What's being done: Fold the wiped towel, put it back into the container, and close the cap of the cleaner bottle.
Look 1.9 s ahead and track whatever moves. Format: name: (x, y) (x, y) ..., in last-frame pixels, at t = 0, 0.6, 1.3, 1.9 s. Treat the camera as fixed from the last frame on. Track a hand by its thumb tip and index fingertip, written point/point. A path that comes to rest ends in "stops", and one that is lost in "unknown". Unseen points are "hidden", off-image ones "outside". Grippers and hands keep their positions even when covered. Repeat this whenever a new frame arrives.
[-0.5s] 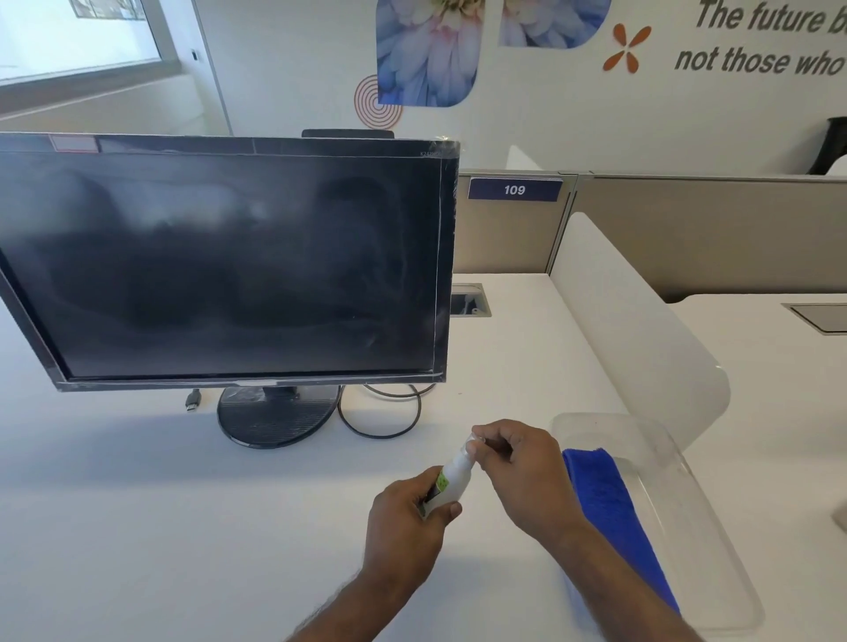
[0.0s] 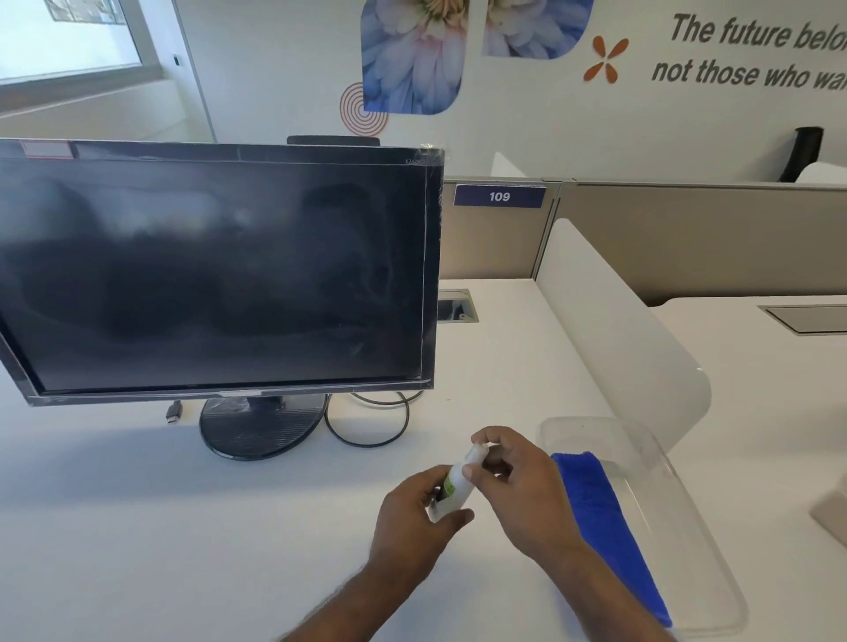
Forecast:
small white cleaner bottle with green label: (457, 484) (577, 420) (630, 446) (630, 447)
left hand: (472, 512)/(462, 469) (418, 497)/(390, 450) (445, 502)/(417, 454) (445, 503)/(416, 454)
right hand: (466, 464)/(471, 444) (593, 408)/(606, 387) (640, 440)/(634, 421) (630, 436)/(650, 399)

